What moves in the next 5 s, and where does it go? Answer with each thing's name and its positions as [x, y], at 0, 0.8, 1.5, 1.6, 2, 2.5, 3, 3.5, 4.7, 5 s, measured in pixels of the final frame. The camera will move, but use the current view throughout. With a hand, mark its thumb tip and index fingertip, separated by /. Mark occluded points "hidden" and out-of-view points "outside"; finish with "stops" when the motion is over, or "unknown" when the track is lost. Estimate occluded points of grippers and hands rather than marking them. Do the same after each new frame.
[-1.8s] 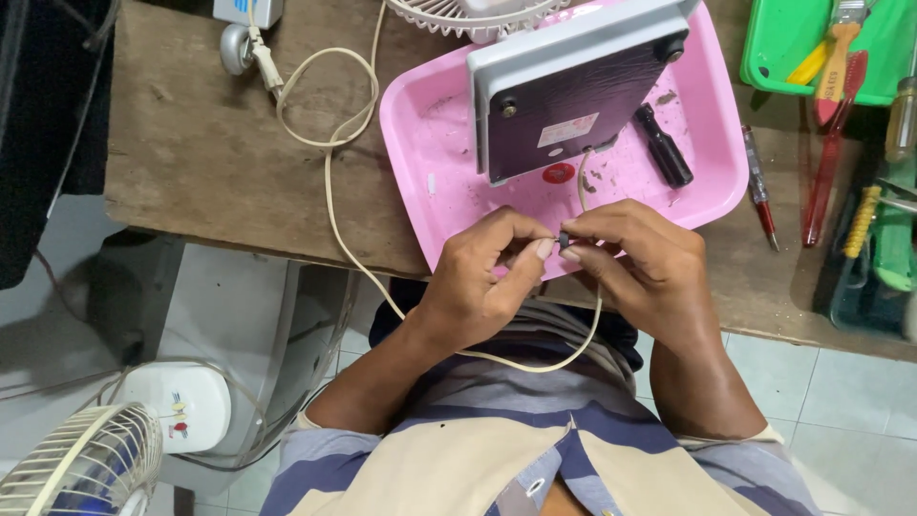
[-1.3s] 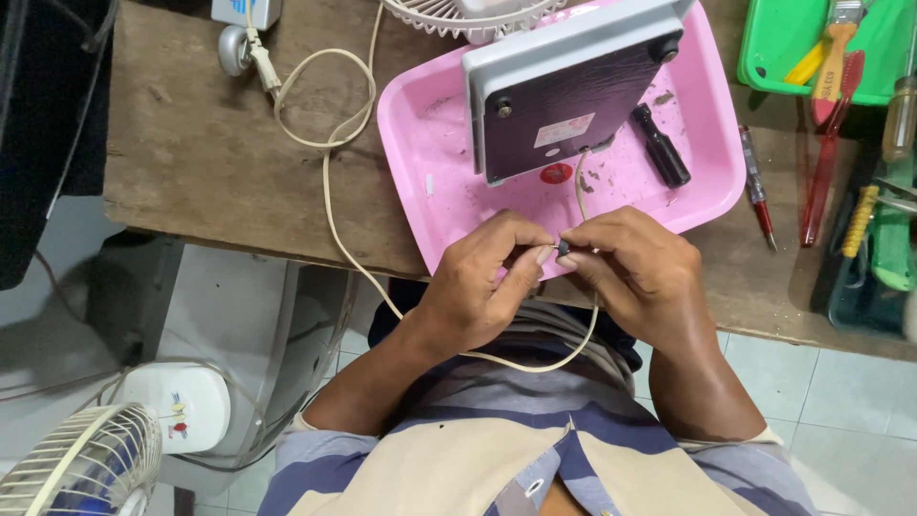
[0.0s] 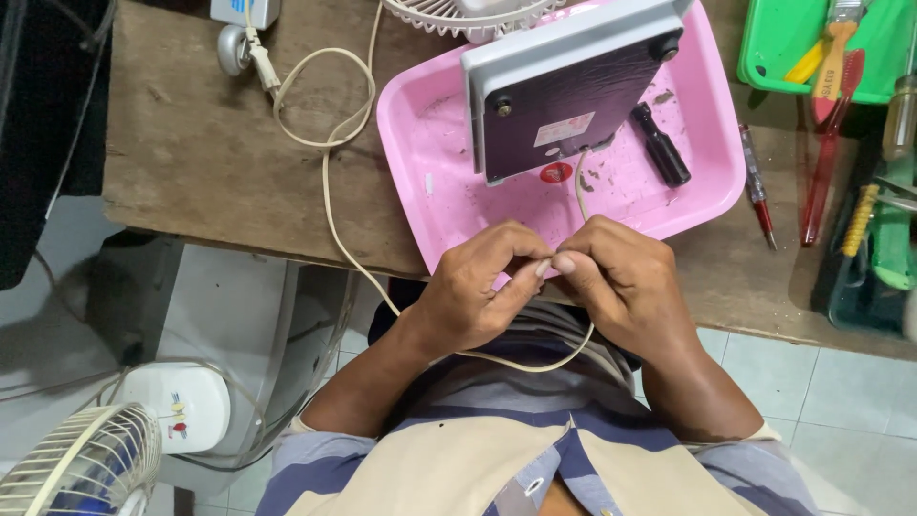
left hand: [543, 260]/[554, 259] [541, 256]/[554, 256] [530, 252]/[540, 254] [538, 254]/[550, 257] [527, 245]/[536, 246] [540, 251]/[550, 265] [527, 241]/[537, 240] [538, 246]/[553, 248] [552, 262]/[543, 255] [562, 267]/[547, 257]
right hand: [560, 252]/[552, 265] [555, 254]/[555, 251] [552, 260]/[555, 250] [550, 259]/[557, 259] [561, 261]/[565, 235] [553, 245]/[558, 280] [562, 249]/[552, 241] [564, 253]/[557, 247] [555, 260]/[553, 261] [559, 256]/[561, 254]

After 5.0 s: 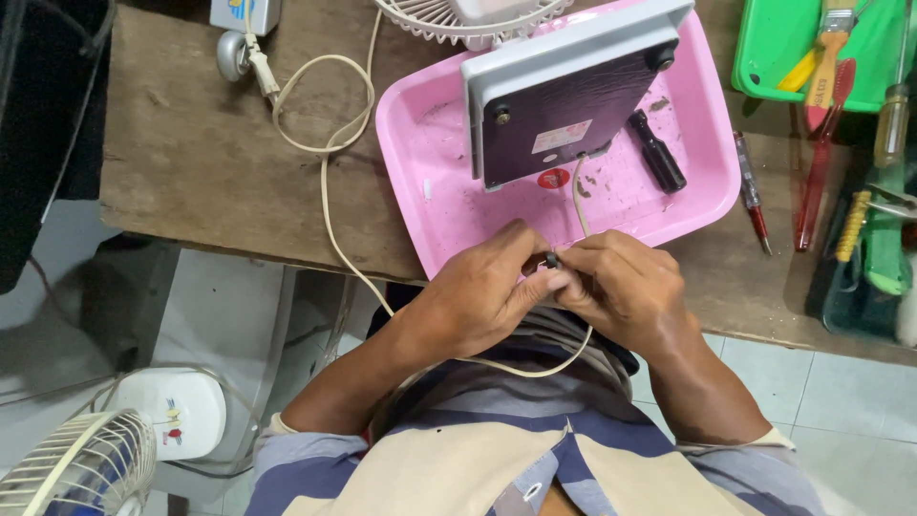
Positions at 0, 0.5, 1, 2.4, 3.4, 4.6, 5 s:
small black rubber foot: [550, 259] [550, 256] [549, 247] [555, 253] hidden [512, 244] [508, 237]
left hand: [560, 273]/[545, 263] [557, 262]/[549, 272] [553, 254]/[553, 258] [555, 258]/[556, 263] [550, 255]/[545, 279] [522, 251]/[536, 249] [519, 242]/[537, 232]
right hand: [557, 262]/[559, 260] [559, 259]/[562, 258] [559, 251]/[563, 250] [561, 261]/[557, 248] [557, 265]/[556, 256] outside [907, 254]/outside

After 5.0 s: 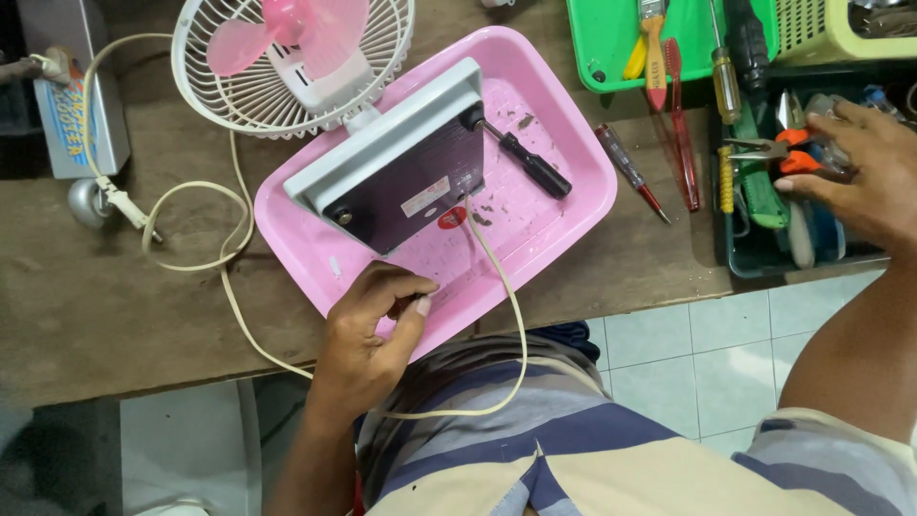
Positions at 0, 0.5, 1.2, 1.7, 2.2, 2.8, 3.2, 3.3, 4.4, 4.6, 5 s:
small black rubber foot: [407, 302] [420, 297] [422, 303] [423, 316] [421, 313] [430, 316] stops
orange-handled needle-nose pliers: [792, 151] [724, 202] [567, 320] [503, 339] [500, 343] [501, 345] [506, 341] [502, 344] [490, 349] stops
left hand: [420, 304]/[434, 289] [425, 309]/[428, 287] [430, 316]/[426, 290] [426, 331]/[429, 303] [429, 325]/[428, 298] [437, 330]/[437, 301] [439, 327]/[442, 298] [440, 326]/[440, 297] [425, 330]/[438, 301] [422, 326]/[440, 302] [437, 329]/[435, 303]

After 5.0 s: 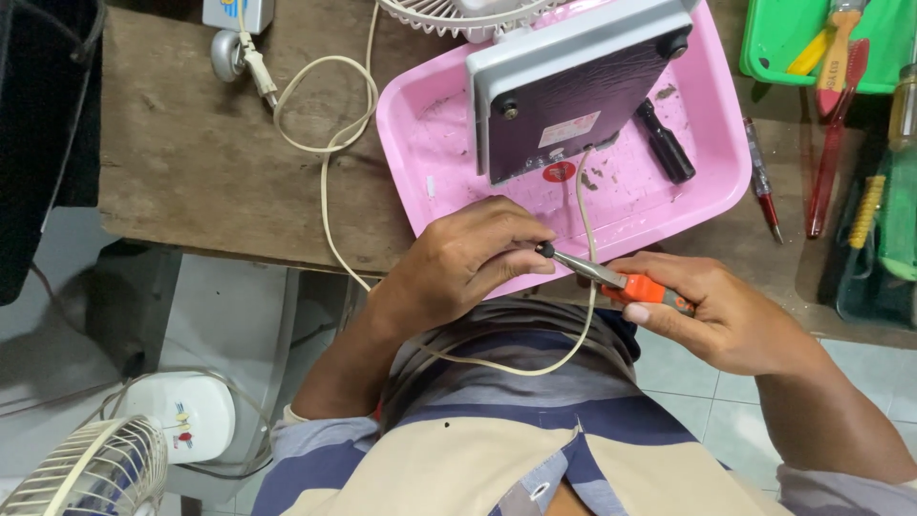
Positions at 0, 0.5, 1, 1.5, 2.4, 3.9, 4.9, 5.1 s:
left hand: [546, 265]/[550, 239] [544, 256]/[552, 235] [546, 257]/[551, 236] [551, 256]/[554, 237] [532, 249]/[559, 235] [547, 252]/[564, 229] [547, 254]/[559, 232] [553, 266]/[551, 227]
right hand: [629, 308]/[594, 283] [631, 303]/[600, 267] [633, 303]/[604, 265] stops

